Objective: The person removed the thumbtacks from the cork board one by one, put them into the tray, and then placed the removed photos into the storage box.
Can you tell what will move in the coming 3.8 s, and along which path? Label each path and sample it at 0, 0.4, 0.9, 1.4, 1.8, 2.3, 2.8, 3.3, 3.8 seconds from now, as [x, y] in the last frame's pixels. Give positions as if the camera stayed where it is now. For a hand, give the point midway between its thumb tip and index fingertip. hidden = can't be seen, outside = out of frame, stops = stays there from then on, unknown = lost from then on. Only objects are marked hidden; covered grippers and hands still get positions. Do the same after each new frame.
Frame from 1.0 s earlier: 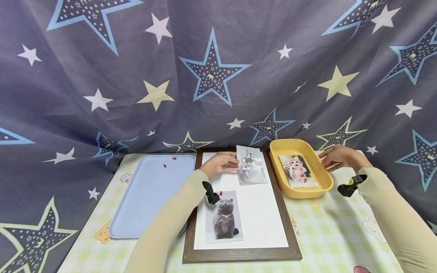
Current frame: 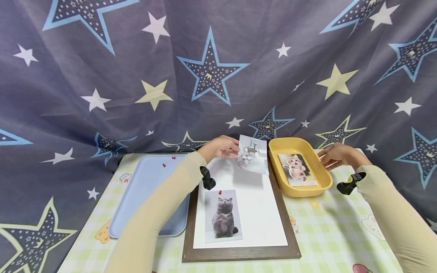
white cat photo: [253, 155] [262, 153] [271, 155] [276, 157] [278, 157] [281, 161] [283, 162] [285, 161] [287, 163]
left hand: [235, 147] [245, 144] [254, 147] [258, 148] [261, 148] [266, 152] [268, 152] [270, 153] [272, 155]

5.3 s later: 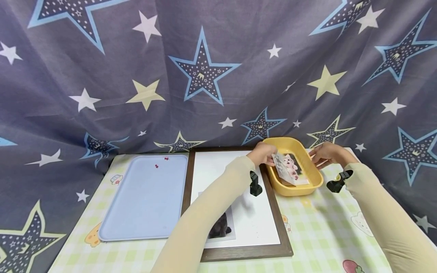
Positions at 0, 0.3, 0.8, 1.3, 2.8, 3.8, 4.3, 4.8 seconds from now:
left hand: [267, 152] [272, 150] [275, 149] [275, 147] [278, 151] [273, 150] [272, 149] [251, 147]

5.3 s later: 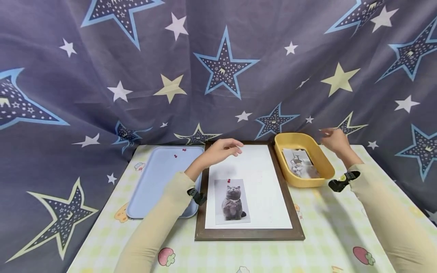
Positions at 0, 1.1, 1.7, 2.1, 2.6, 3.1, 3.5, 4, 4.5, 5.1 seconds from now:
left hand: [236, 147] [228, 168] [227, 178] stops
right hand: [313, 135] [231, 186] [235, 199] stops

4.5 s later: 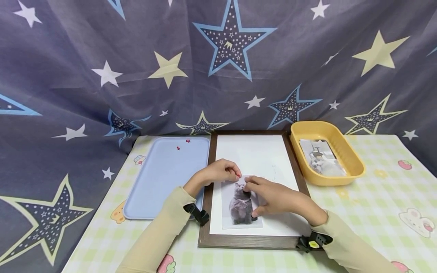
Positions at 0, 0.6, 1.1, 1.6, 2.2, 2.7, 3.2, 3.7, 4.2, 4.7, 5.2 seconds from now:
red thumbtack: [238, 177] [238, 176] [238, 177] [238, 177] [237, 175] [236, 177] [235, 177] [217, 166] [189, 156] [183, 152] [180, 156]
left hand: [233, 178] [232, 178] [232, 178] [232, 178] [232, 177] [231, 178] [230, 175] [214, 163] [189, 151] [180, 149] [178, 154]

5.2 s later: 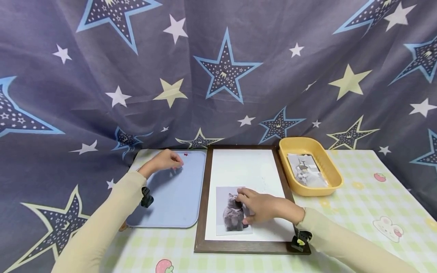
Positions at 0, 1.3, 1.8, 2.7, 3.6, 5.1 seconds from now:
left hand: [177, 165] [175, 168] [175, 169] [181, 161] [211, 176] [214, 184]

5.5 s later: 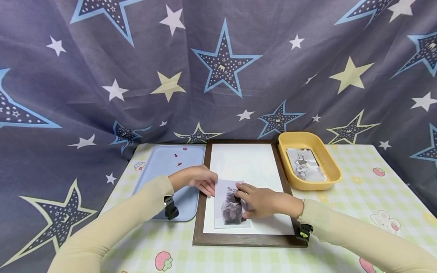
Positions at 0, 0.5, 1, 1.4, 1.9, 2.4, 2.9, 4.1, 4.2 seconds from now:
gray cat photo: [232, 204] [232, 204] [232, 203] [232, 203] [232, 203] [230, 199] [229, 191] stops
left hand: [212, 184] [212, 190] [211, 195] [212, 196] [211, 194] [211, 189] [212, 179] [212, 177] [213, 176]
right hand: [233, 203] [233, 203] [233, 203] [233, 203] [233, 200] [240, 187] [268, 159] [322, 153] [322, 154]

